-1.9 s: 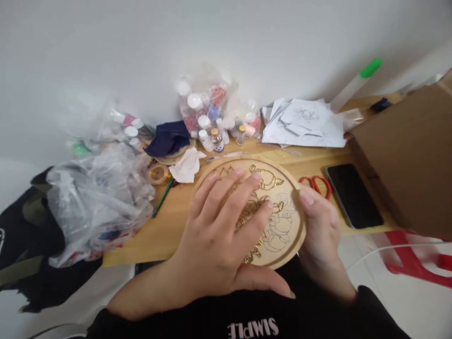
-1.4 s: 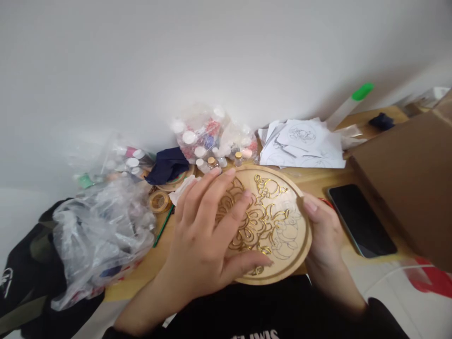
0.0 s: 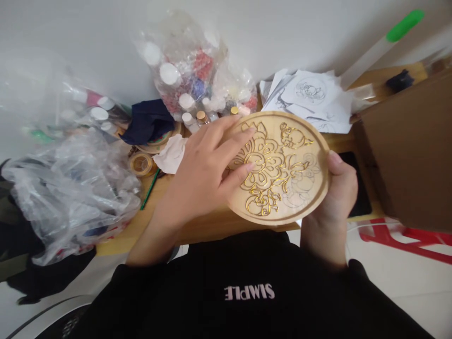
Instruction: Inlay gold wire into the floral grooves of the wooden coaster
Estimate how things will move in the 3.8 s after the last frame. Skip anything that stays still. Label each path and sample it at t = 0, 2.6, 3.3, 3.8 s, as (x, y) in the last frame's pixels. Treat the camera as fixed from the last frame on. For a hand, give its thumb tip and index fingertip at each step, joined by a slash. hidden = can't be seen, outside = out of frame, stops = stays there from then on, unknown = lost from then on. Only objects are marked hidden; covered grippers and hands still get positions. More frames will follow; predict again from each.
round wooden coaster with gold floral pattern: (274, 168) (217, 203) (179, 160) hidden
left hand: (249, 166)/(257, 133) (170, 189)/(166, 177) (145, 153)/(143, 131) unknown

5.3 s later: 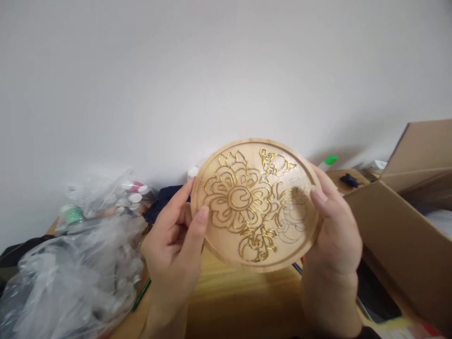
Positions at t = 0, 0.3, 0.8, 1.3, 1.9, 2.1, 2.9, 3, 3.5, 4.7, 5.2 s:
round wooden coaster with gold floral pattern: (256, 203) (264, 200) (267, 201) (263, 199) (253, 191) (251, 191) (252, 193) (252, 193) (251, 194) (255, 191) (256, 193)
left hand: (205, 206)/(190, 180) (207, 207)/(188, 183) (208, 211)/(187, 186) (207, 209)/(186, 180) (262, 232)/(255, 200) (262, 232)/(258, 201) (267, 242)/(262, 200) (267, 242)/(261, 199) (268, 243)/(249, 193) (265, 243)/(250, 192) (266, 246)/(253, 194)
right hand: (307, 185)/(296, 160) (299, 188)/(296, 163) (300, 189)/(299, 165) (296, 187)/(291, 167) (292, 181)/(288, 166) (291, 181)/(286, 166) (292, 182)/(286, 169) (292, 181)/(285, 168) (299, 177)/(283, 174) (296, 180)/(290, 167) (317, 176)/(291, 171)

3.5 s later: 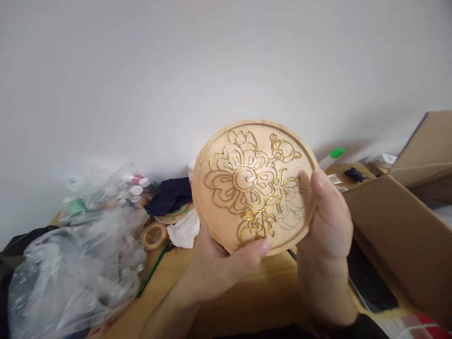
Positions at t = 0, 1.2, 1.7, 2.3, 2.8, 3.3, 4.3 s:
left hand: (272, 237)/(252, 186) (268, 237)/(254, 184) (269, 240)/(257, 187) (270, 243)/(255, 188) (270, 240)/(252, 189) (267, 241)/(248, 189) (259, 247)/(248, 199)
right hand: (307, 169)/(289, 166) (304, 172)/(297, 158) (327, 168)/(298, 162) (325, 168)/(298, 160) (314, 172)/(299, 159) (297, 191)/(304, 158) (305, 204)/(307, 158)

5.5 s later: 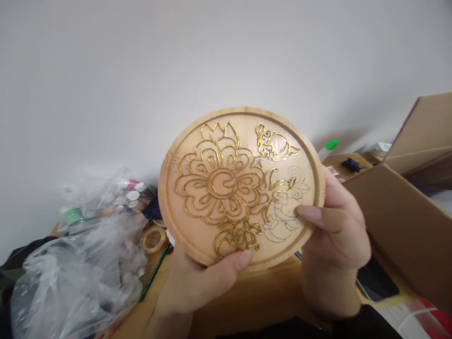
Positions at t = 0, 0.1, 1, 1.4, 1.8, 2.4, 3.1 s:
round wooden coaster with gold floral pattern: (242, 188) (241, 188) (242, 189) (242, 188) (243, 188) (246, 193) (231, 231)
left hand: (247, 249)/(224, 188) (247, 246)/(224, 186) (246, 247)/(230, 191) (247, 246)/(228, 191) (246, 247)/(227, 191) (208, 217)/(162, 169) (296, 298)/(262, 209)
right hand: (293, 205)/(292, 157) (291, 201)/(289, 156) (294, 204)/(296, 157) (294, 205)/(294, 158) (293, 205)/(296, 156) (294, 180)/(274, 162) (262, 192)/(241, 183)

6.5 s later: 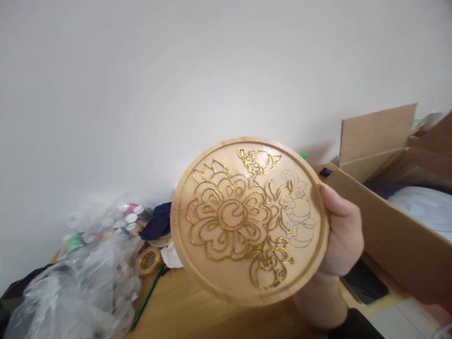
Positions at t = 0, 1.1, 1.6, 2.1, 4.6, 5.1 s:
round wooden coaster with gold floral pattern: (250, 219) hidden (259, 196) hidden (245, 197) (248, 196)

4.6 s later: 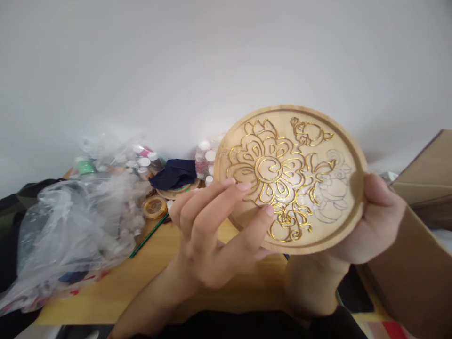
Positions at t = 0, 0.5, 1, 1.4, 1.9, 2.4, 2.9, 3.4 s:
round wooden coaster with gold floral pattern: (290, 179) (293, 180) (283, 173) (279, 174) (274, 180) (268, 202) (276, 208) (278, 209)
left hand: (274, 237)/(272, 209) (258, 219)/(271, 211) (267, 230)/(269, 204) (280, 235)/(287, 203) (288, 257)/(270, 194) (282, 287)/(241, 198) (230, 228)/(233, 211) (230, 229)/(231, 214)
right hand: (365, 177)/(349, 181) (368, 179)/(356, 171) (355, 170)/(337, 169) (353, 184)/(331, 154) (348, 172)/(326, 150) (297, 159)/(272, 161) (289, 155)/(261, 156) (288, 156)/(260, 159)

